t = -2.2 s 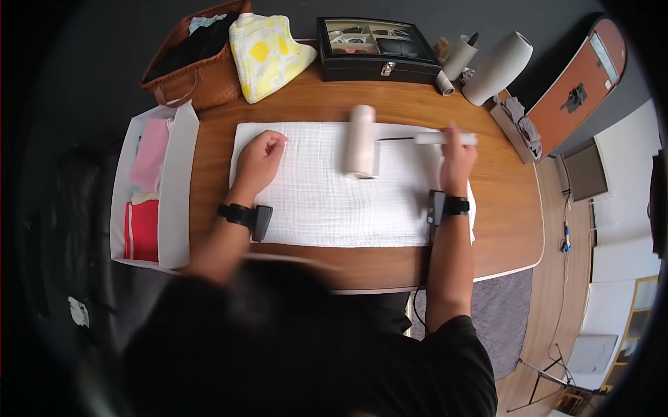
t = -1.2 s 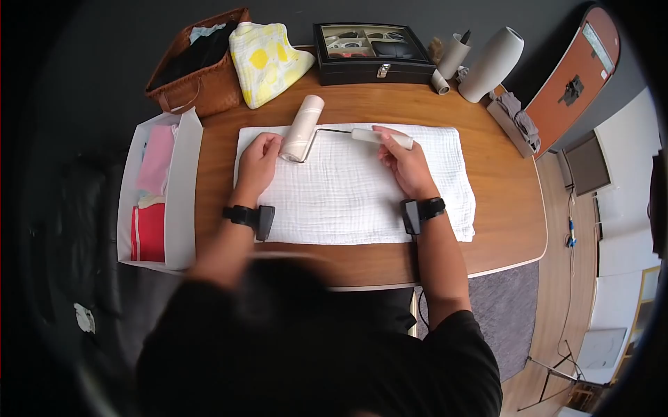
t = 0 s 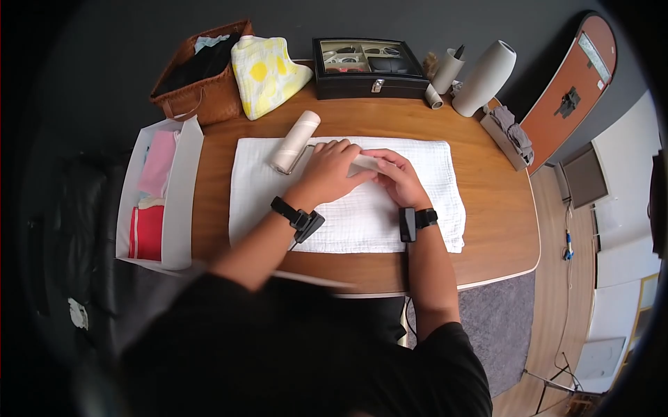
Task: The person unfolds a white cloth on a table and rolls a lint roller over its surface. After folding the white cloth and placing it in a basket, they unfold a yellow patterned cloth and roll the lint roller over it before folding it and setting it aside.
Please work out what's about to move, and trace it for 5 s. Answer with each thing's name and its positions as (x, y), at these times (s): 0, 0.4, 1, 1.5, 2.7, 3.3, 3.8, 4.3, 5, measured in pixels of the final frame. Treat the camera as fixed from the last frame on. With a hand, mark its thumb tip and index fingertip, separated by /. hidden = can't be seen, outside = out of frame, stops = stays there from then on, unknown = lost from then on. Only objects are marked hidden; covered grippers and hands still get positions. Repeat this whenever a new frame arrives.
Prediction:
lint roller with white handle: (295, 142) (293, 189) (276, 167) (295, 212) (285, 144) (289, 205) (285, 156) (265, 183) (269, 210)
left hand: (370, 178)/(356, 156) (355, 282)/(336, 242) (327, 242)/(316, 214) (339, 324)/(328, 297) (303, 188)/(292, 205) (290, 278)/(281, 272) (292, 202)/(287, 222) (267, 246)/(268, 252) (275, 276)/(280, 277)
right hand: (376, 159)/(364, 152) (387, 151)/(377, 156) (381, 154)/(374, 158) stops

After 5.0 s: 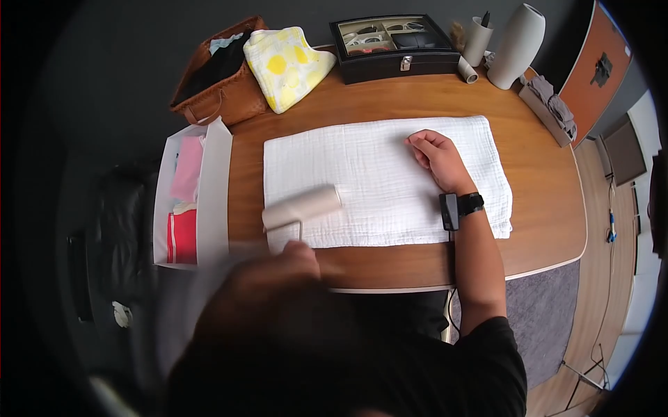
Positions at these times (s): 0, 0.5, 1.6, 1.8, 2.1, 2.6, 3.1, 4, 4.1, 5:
lint roller with white handle: (302, 206) (287, 158) (352, 198) (352, 199) (351, 197) (361, 194) (364, 195) (364, 194) (365, 194) (377, 188)
left hand: (306, 279)/(312, 279) (331, 185)/(334, 202) (274, 145)/(278, 141) (283, 144)/(288, 142) (285, 160)/(291, 146) outside/(269, 416) outside outside outside unknown
right hand: (413, 138)/(407, 144) (415, 139)/(408, 143) (418, 165)/(411, 161) (428, 205)/(403, 183) (427, 220)/(398, 186) (446, 154)/(439, 154) (443, 142)/(439, 145) (443, 142)/(439, 144) (444, 142)/(439, 143) (459, 134)/(456, 136)

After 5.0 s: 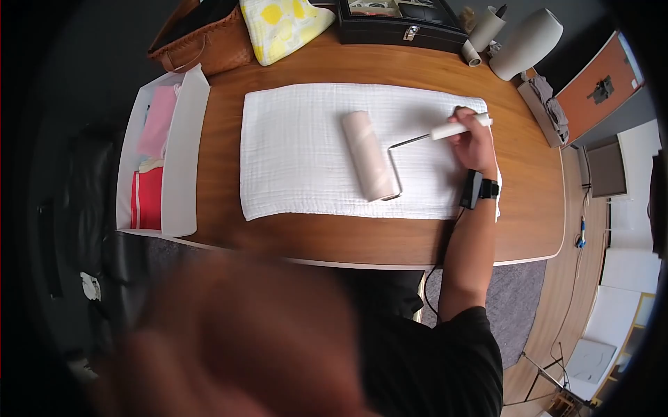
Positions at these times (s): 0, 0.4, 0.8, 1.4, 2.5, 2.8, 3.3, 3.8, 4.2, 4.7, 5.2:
lint roller with white handle: (367, 155) (440, 146) (328, 152) (352, 125) (340, 101) (459, 129) (339, 101) (432, 120) (328, 99) (406, 116) (354, 133)
white textured cloth: (341, 152) (341, 152) (341, 152) (341, 152) (341, 152) (368, 141) (368, 140) (367, 140) (377, 143) (372, 141) (385, 144)
right hand: (463, 113)/(459, 113) (525, 127)/(519, 130) (423, 105)/(415, 108) (453, 99)/(444, 103) (439, 97)/(425, 102) (535, 136)/(525, 141) (434, 100)/(430, 117) (512, 119)/(503, 124) (422, 99)/(401, 106) (494, 111)/(481, 115) (447, 107)/(439, 111)

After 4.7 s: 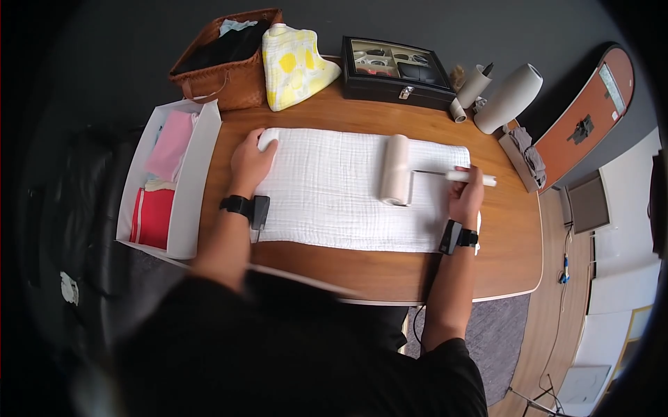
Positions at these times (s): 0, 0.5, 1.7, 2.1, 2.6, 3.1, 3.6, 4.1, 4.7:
lint roller with white handle: (396, 170) (350, 183) (462, 199) (326, 164) (470, 192) (352, 133) (466, 181) (444, 170) (457, 194)
white textured cloth: (365, 191) (379, 194) (353, 192) (359, 192) (346, 190) (359, 191) (361, 190) (382, 196) (479, 228)
left hand: (274, 141)/(262, 131) (275, 142)/(263, 130) (274, 141)/(262, 132) (273, 142)/(262, 132) (273, 142)/(262, 132) (274, 142)/(263, 132) (275, 144)/(261, 131) (267, 170)/(270, 163) (279, 108)/(297, 111)
right hand: (473, 164)/(462, 169) (432, 163)/(425, 166) (523, 199)/(517, 204) (414, 157)/(397, 166) (527, 206)/(519, 207) (426, 156)/(415, 155) (529, 197)/(522, 197) (509, 184)/(504, 187) (520, 198)/(518, 199)

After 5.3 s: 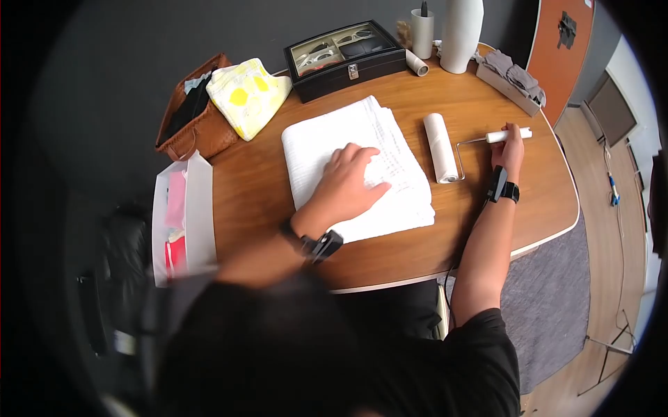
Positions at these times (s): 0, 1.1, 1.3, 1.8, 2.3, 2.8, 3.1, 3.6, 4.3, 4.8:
lint roller with white handle: (440, 148) (437, 147) (437, 148) (436, 148) (436, 148) (434, 148) (431, 147) (355, 144) (378, 138) (341, 140)
white textured cloth: (355, 167) (362, 166) (361, 164) (370, 180) (368, 175) (367, 174) (363, 173) (355, 185) (346, 173) (344, 175)
left hand: (384, 185)/(374, 155) (412, 215)/(410, 183) (418, 209)/(405, 172) (337, 130)/(325, 126) (328, 133)/(314, 123) (353, 193)/(342, 158) (352, 197)/(342, 159) (291, 152)/(286, 142) (295, 147)/(288, 139) (293, 145)/(289, 149)
right hand: (508, 121)/(506, 125) (506, 118)/(502, 123) (507, 119)/(502, 123) (504, 119)/(501, 125) (505, 118)/(499, 125) (502, 116)/(498, 121) (501, 111)/(495, 116) (428, 112)/(421, 120) (443, 105)/(437, 111) (412, 114)/(407, 120)

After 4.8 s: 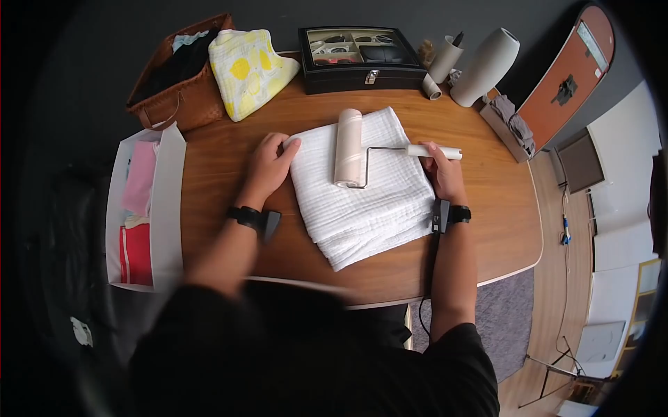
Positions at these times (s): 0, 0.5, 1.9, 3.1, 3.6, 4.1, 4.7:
lint roller with white handle: (349, 148) (370, 148) (357, 149) (360, 165) (303, 153) (350, 174) (368, 185)
white textured cloth: (362, 194) (363, 195) (344, 203) stops
left hand: (299, 142)/(290, 145) (300, 151)/(291, 150) (292, 143)/(284, 152) (284, 148)/(286, 150) (285, 142)/(284, 149) stops
right hand: (430, 142)/(421, 146) (447, 144)/(440, 148) (445, 155)/(440, 156) (457, 154)/(448, 160) (392, 170)/(387, 171) (442, 167)/(433, 174) (467, 163)/(454, 178)

